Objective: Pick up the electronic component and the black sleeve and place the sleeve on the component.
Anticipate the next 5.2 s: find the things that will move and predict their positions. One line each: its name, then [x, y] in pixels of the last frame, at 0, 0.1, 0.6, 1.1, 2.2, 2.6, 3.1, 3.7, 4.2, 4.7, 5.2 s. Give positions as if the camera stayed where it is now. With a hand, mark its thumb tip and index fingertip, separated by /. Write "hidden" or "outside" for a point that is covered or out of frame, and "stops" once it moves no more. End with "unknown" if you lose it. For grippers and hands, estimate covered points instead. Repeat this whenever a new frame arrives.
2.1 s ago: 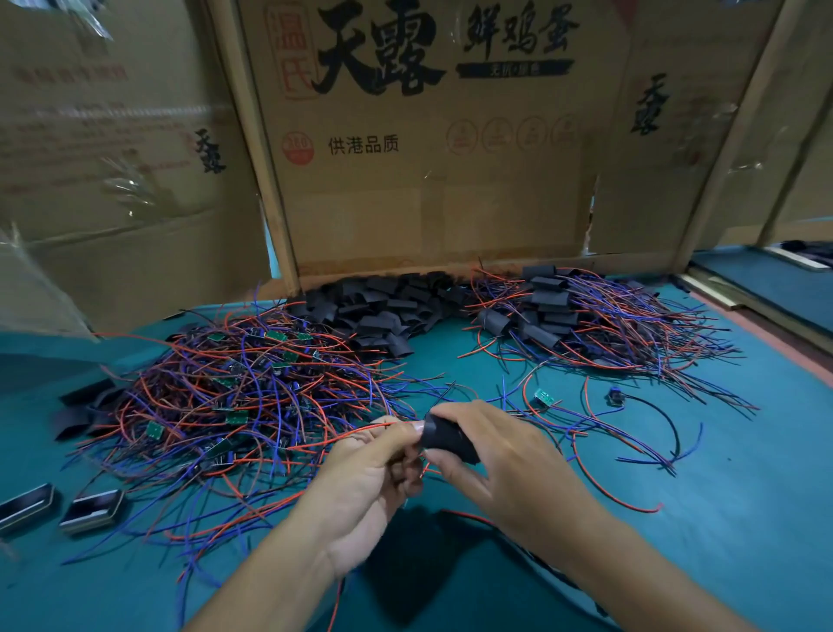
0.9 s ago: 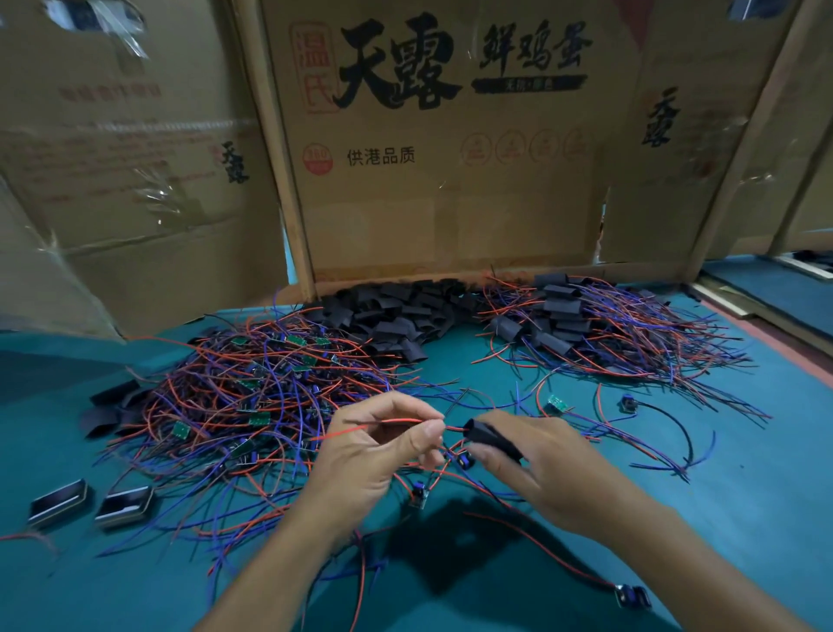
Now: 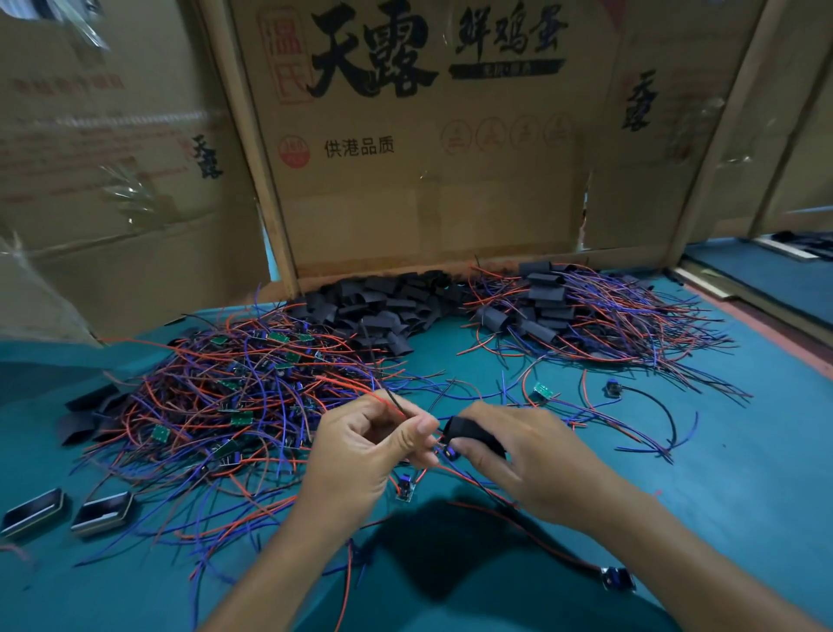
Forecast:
black heat-shrink sleeve: [474, 435] [485, 402] hidden hidden hidden hidden hidden hidden hidden hidden hidden
small circuit board with wires: [462, 431] [474, 398] hidden hidden hidden hidden hidden hidden hidden hidden hidden
black heat-shrink sleeve: hidden hidden hidden [399, 343] [477, 367] [517, 379] [486, 397] [461, 420] [459, 417] [467, 422] [454, 430]
small circuit board with wires: hidden hidden hidden hidden [281, 311] [314, 366] [289, 362] [303, 351] [299, 351] [284, 349] [312, 351]
left hand: [432, 418]/[428, 428] [421, 405]/[411, 418] [365, 399]/[338, 424] [278, 383]/[267, 411] [294, 313]/[282, 310] [302, 348]/[322, 353] [274, 347]/[299, 343] [290, 343]/[318, 334] [310, 346]/[332, 345] [297, 341]/[309, 358] [325, 346]/[340, 353]
right hand: [454, 442]/[460, 437] [468, 406]/[469, 404] [471, 292]/[484, 281] [393, 343]/[413, 349] [519, 360]/[509, 386] [527, 353]/[495, 367] [462, 403]/[455, 378] [442, 426]/[431, 396] [441, 425]/[428, 401] [434, 435]/[441, 408] [426, 431]/[449, 420]

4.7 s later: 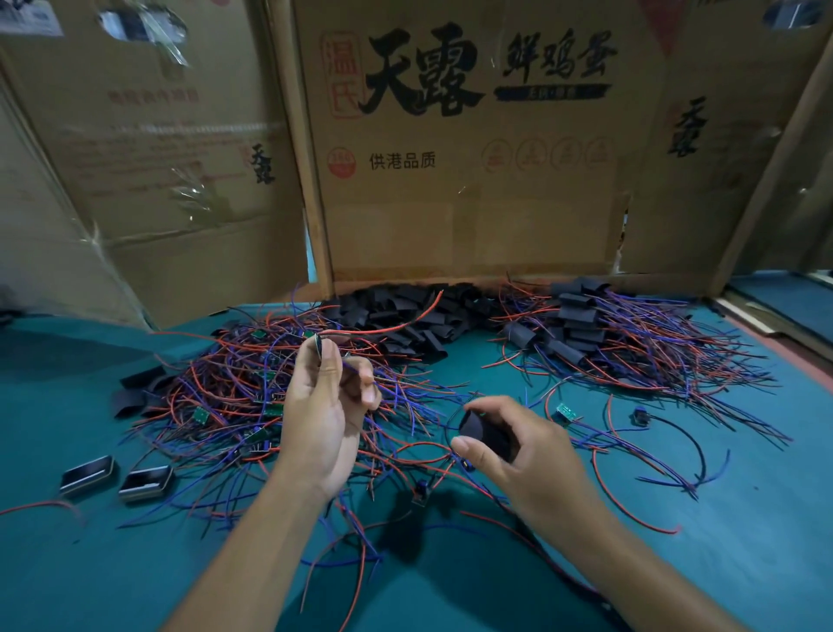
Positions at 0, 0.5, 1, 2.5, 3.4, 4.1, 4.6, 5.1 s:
black heat-shrink sleeve: [487, 434] [473, 441] [482, 437] [496, 429] [497, 428] [481, 436] [515, 362] hidden
small circuit board with wires: [320, 348] [346, 352] [350, 356] [448, 409] [466, 423] [466, 430] [508, 359] hidden
left hand: [332, 342]/[342, 358] [358, 349]/[371, 356] [362, 348]/[379, 361] [466, 414]/[467, 398] [471, 426]/[465, 421] [460, 411]/[469, 438] [406, 393]/[386, 434] [422, 419]/[395, 449]
right hand: [453, 444]/[462, 418] [446, 439]/[469, 430] [454, 432]/[474, 425] [463, 438]/[474, 407] [460, 442]/[470, 414] [456, 451]/[460, 422] [497, 371]/[505, 375] [475, 296]/[499, 288]

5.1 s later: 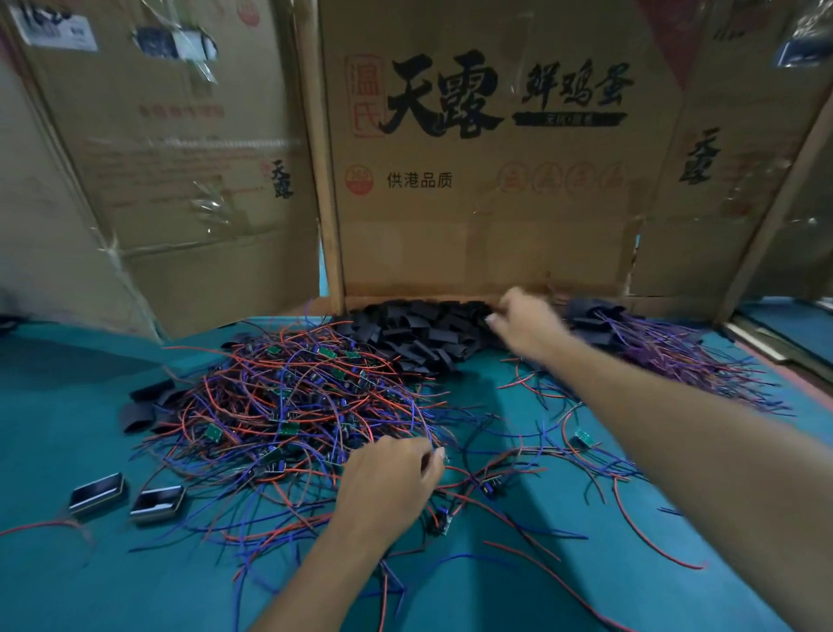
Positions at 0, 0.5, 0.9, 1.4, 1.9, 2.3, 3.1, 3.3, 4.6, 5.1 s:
black heat-shrink sleeve: hidden hidden [449, 421] [501, 453] [540, 437] [545, 434] [543, 428] [533, 429] [499, 433] [554, 409]
small circuit board with wires: hidden hidden hidden hidden hidden [325, 331] [415, 402] [440, 405] [472, 447] [440, 449]
left hand: [442, 442]/[414, 472] [403, 420]/[394, 440] [473, 448]/[445, 385] [520, 489]/[511, 406] [329, 332]/[327, 332] [338, 337]/[317, 329] [409, 394]/[425, 387] [437, 406]/[433, 384] [494, 447]/[487, 477] [457, 440]/[469, 461]
right hand: [492, 317]/[514, 309] [448, 372]/[459, 379] [459, 425]/[460, 443] [503, 420]/[459, 441] [545, 397]/[514, 438] [548, 396]/[519, 437] [545, 396]/[513, 432] [533, 400]/[505, 431] [499, 436]/[478, 440] [529, 421]/[523, 393]

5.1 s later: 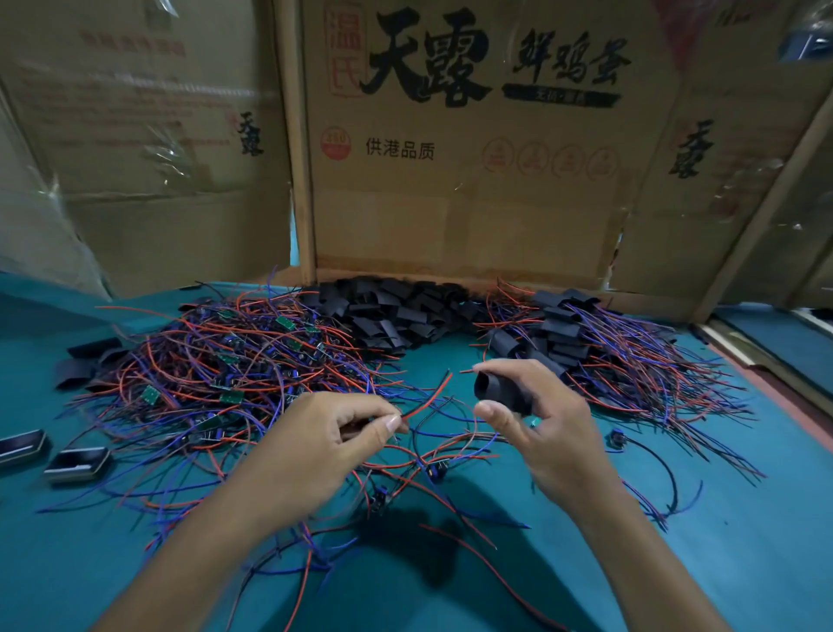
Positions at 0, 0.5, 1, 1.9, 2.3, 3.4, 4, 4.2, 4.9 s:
black heat-shrink sleeve: [502, 391] [480, 421] [412, 468] [464, 425] [451, 434] [567, 263] [580, 303] stops
small circuit board with wires: [377, 425] [378, 447] [392, 436] [419, 414] [432, 429] [562, 261] hidden hidden hidden
black heat-shrink sleeve: hidden hidden hidden hidden hidden hidden [417, 324] [441, 330] [421, 440]
left hand: [396, 416]/[407, 439] [403, 441]/[403, 450] [418, 420]/[423, 390] [413, 428]/[414, 407] [422, 436]/[419, 429] [351, 392]/[334, 422] [352, 399]/[336, 425] [351, 394]/[336, 423] [401, 434]/[400, 437]
right hand: [474, 402]/[473, 373] [457, 442]/[449, 401] [383, 488]/[397, 446] [434, 443]/[437, 403] [417, 454]/[427, 411] [562, 266]/[577, 262] [425, 335]/[432, 330] [443, 339]/[442, 350] [422, 420]/[394, 434]

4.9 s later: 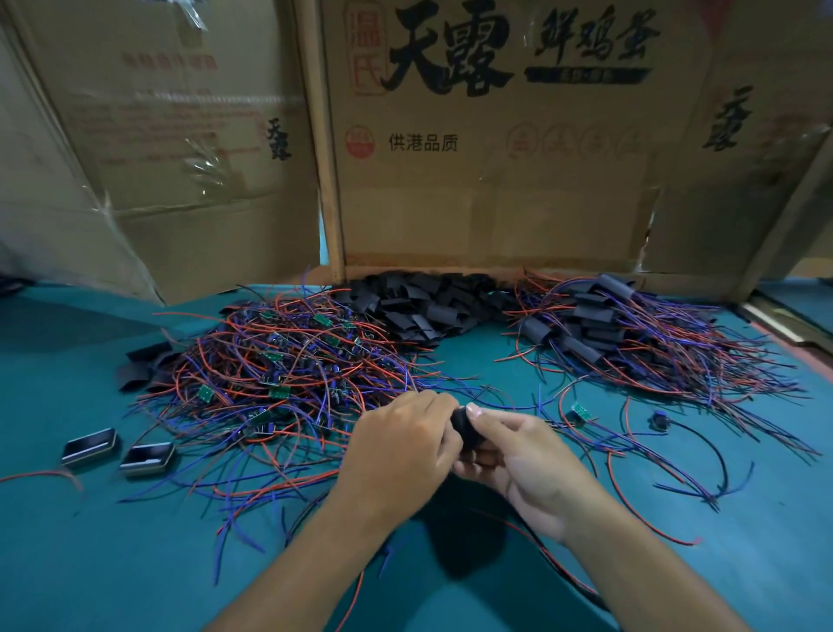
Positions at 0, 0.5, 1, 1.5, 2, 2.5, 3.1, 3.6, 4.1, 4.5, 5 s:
black heat-shrink sleeve: [466, 427] [485, 413] [488, 417] [487, 413] [498, 388] [543, 368] [516, 388] [505, 406] [500, 400] stops
small circuit board with wires: hidden hidden hidden hidden [349, 254] [367, 344] [358, 340] [361, 346] [389, 366] [362, 361] [341, 351]
left hand: [447, 421]/[445, 425] [323, 306]/[337, 302] [316, 317]/[320, 315] [326, 311]/[331, 301] [338, 245]/[357, 257] [372, 336]/[389, 336] [364, 333]/[384, 328] [355, 334]/[379, 336] [385, 347]/[414, 354] [358, 341]/[388, 347] [333, 335]/[360, 336]
right hand: [465, 408]/[440, 422] [486, 398]/[457, 402] [484, 399]/[455, 408] [485, 400]/[458, 403] [499, 389]/[482, 378] [526, 369]/[527, 356] [510, 401]/[499, 376] [500, 417]/[483, 388] [486, 415]/[490, 388] [497, 418]/[486, 383] [489, 416]/[497, 398]

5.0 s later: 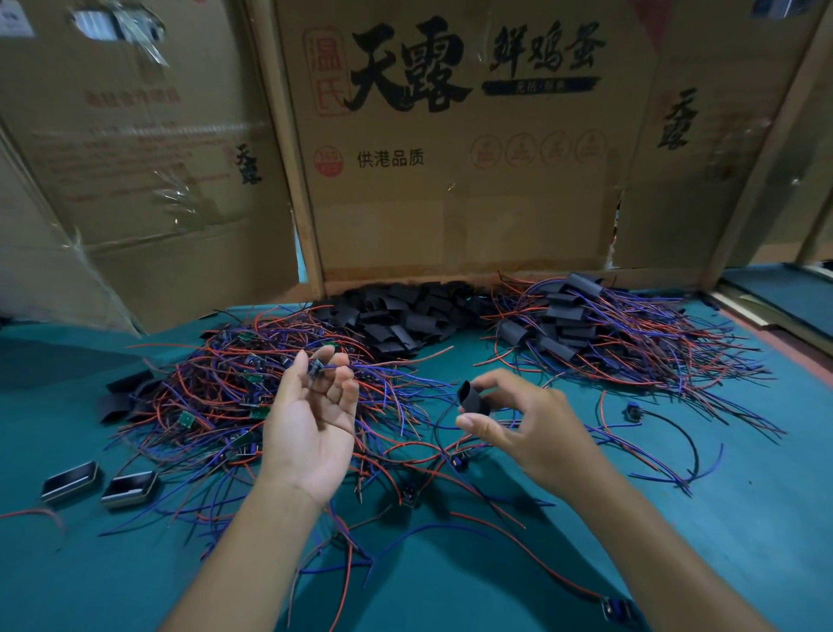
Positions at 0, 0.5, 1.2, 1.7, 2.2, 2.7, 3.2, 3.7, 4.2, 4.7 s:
black heat-shrink sleeve: [472, 399] [475, 390] [470, 390] [462, 400] [457, 407] [463, 399] [460, 405] [517, 333] hidden hidden
small circuit board with wires: [315, 367] [323, 368] [335, 366] [427, 398] [436, 402] [442, 394] [449, 403] [509, 329] hidden hidden
left hand: [306, 352]/[333, 351] [316, 351]/[342, 351] [326, 348]/[356, 353] [454, 403]/[450, 385] [431, 395]/[423, 396] [431, 396]/[432, 393] [443, 398]/[440, 409] [421, 403]/[413, 407] [418, 411]/[406, 423] [419, 417]/[403, 431]
right hand: [460, 420]/[468, 402] [455, 408]/[474, 393] [456, 408]/[467, 380] [443, 417]/[450, 391] [440, 424]/[448, 396] [447, 414]/[453, 387] [448, 415]/[443, 391] [509, 338]/[528, 352] [440, 319]/[454, 326] [408, 352]/[400, 338]

